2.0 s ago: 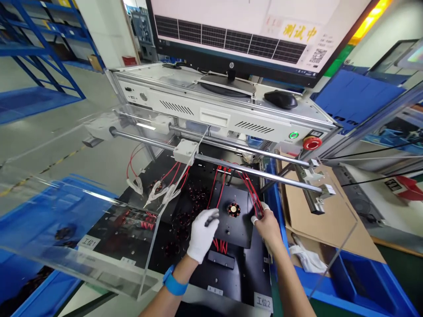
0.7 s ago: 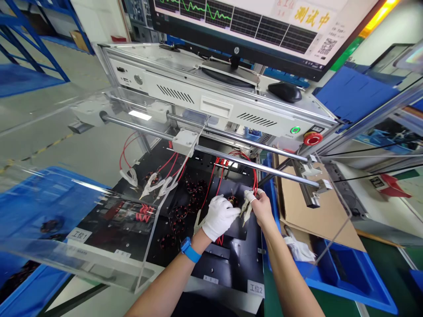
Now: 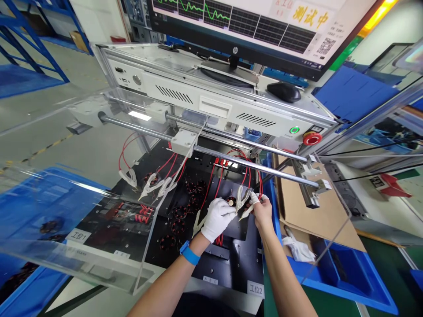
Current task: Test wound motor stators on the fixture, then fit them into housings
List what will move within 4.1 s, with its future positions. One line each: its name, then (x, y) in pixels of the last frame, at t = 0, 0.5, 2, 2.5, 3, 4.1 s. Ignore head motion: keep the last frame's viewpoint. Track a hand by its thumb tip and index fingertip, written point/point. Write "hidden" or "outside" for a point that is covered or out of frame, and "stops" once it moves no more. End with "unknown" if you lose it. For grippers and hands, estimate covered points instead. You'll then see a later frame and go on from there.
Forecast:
clear acrylic sliding cover: (83, 194) (83, 194) (39, 218) (212, 212) (230, 223) (230, 223)
bunch of white test clips on red leads: (245, 203) (239, 210) (235, 211) stops
white test clip on red lead: (197, 223) (198, 221) (221, 210) stops
bunch of white test clips on red leads: (157, 186) (157, 186) (157, 186) (157, 186) (157, 186) (168, 194)
white test clip on red lead: (129, 179) (129, 179) (129, 179) (129, 179) (138, 171) (121, 183)
left hand: (235, 212)/(236, 212) (211, 222)/(210, 213) (102, 222)/(59, 193) (136, 246)/(144, 242) (129, 171)/(121, 155) (46, 241)/(51, 222)
right hand: (251, 192)/(254, 195) (259, 200)/(267, 194) unknown

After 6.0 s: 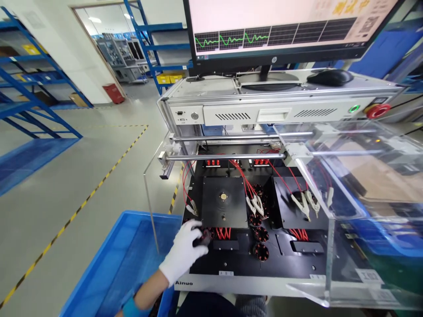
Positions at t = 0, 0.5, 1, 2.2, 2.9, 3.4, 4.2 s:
copper-wound stator: (204, 237) (225, 196) (225, 198) (222, 198) stops
left hand: (204, 249)/(202, 244) (221, 203)/(225, 201) (224, 206)/(228, 200) (222, 206)/(225, 204) (223, 204)/(226, 203) (217, 205)/(220, 205) (206, 204)/(207, 204)

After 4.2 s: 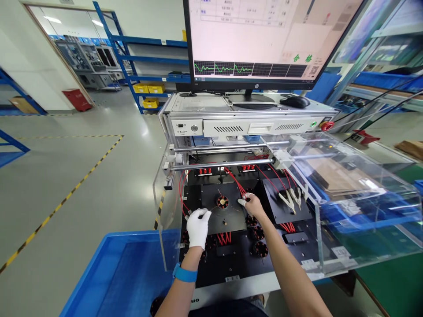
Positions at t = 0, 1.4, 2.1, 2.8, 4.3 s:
bunch of white test clips on red leads: (247, 202) (239, 206) (239, 199) (237, 205) (236, 203)
white test clip on red lead: (190, 217) (190, 218) (190, 218) (190, 218) (204, 209)
left hand: (208, 211)/(209, 211) (233, 216)/(237, 216) (232, 213)/(235, 212) (216, 215)/(218, 205) (205, 203)/(197, 200)
right hand: (239, 198)/(243, 199) (233, 192)/(234, 192) (245, 184)/(245, 190) (241, 186)/(241, 188) (216, 217)/(216, 219)

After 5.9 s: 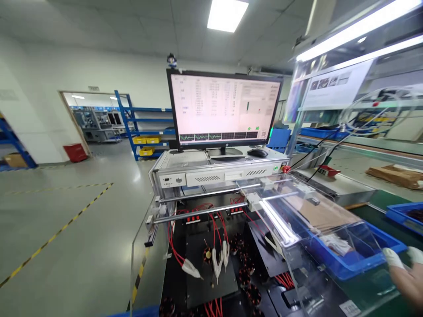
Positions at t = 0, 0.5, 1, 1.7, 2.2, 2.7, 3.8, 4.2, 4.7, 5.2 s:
clear acrylic sliding cover: hidden (223, 251) (259, 255) stops
copper-wound stator: hidden hidden hidden hidden hidden (286, 314) (281, 233) stops
bunch of white test clips on red leads: (276, 244) (276, 244) (282, 235) (280, 230) (295, 236) (295, 236) (306, 246) (294, 237) (294, 237) (288, 231)
white test clip on red lead: (275, 245) (275, 245) (275, 245) (259, 235) (264, 273) stops

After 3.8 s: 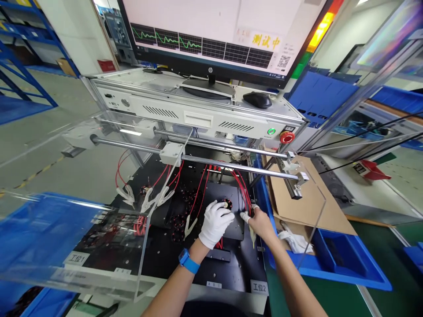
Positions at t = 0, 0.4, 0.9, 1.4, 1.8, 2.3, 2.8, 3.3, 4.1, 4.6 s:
clear acrylic sliding cover: (83, 216) (83, 216) (83, 216) (83, 216) (83, 216) (83, 216) (83, 216) (83, 216) (83, 216) (180, 215)
copper-wound stator: (227, 205) (225, 204) (225, 204) (225, 205) (225, 205) (225, 205) (220, 207) (216, 209) (225, 211) (225, 211)
bunch of white test clips on red leads: (252, 227) (240, 214) (240, 214) (240, 207) (240, 207) (241, 206) (231, 211) stops
white test clip on red lead: (190, 226) (190, 226) (190, 226) (190, 226) (190, 226) (190, 226) (189, 225) (206, 207) (214, 209) (214, 209)
left hand: (232, 218)/(235, 217) (234, 219)/(235, 217) (233, 219)/(235, 217) (232, 218)/(235, 216) (232, 218)/(235, 216) (229, 219)/(233, 217) (201, 225)/(202, 221) (208, 199)/(198, 192) (211, 222)/(196, 204) (45, 226)/(54, 225)
right hand: (242, 212)/(247, 208) (239, 196)/(241, 197) (239, 197)/(242, 197) (247, 195)/(250, 197) (246, 195)/(250, 197) (248, 196)/(252, 197) (223, 216)/(218, 216) (216, 219)/(216, 221) (242, 233)/(231, 222) (215, 246)/(208, 238)

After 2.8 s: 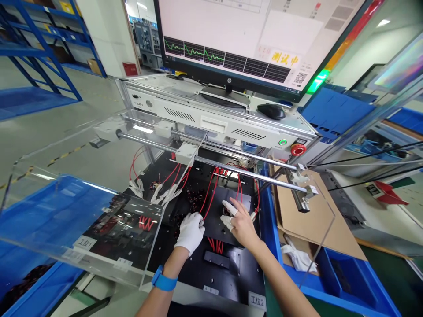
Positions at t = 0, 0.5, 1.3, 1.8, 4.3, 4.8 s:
clear acrylic sliding cover: (93, 207) (93, 207) (93, 207) (192, 208) (240, 228) (240, 228)
copper-wound stator: hidden hidden hidden hidden (138, 241) (151, 197)
white test clip on red lead: (192, 225) (211, 209) (218, 213) stops
left hand: (204, 227)/(205, 222) (214, 202)/(204, 194) (217, 224)/(203, 205) (73, 205)/(79, 206) (123, 251)/(137, 250) (147, 194)/(161, 184)
right hand: (227, 220)/(222, 220) (220, 222)/(219, 224) (245, 239)/(235, 226) (219, 247)/(215, 237) (127, 213)/(139, 200) unknown

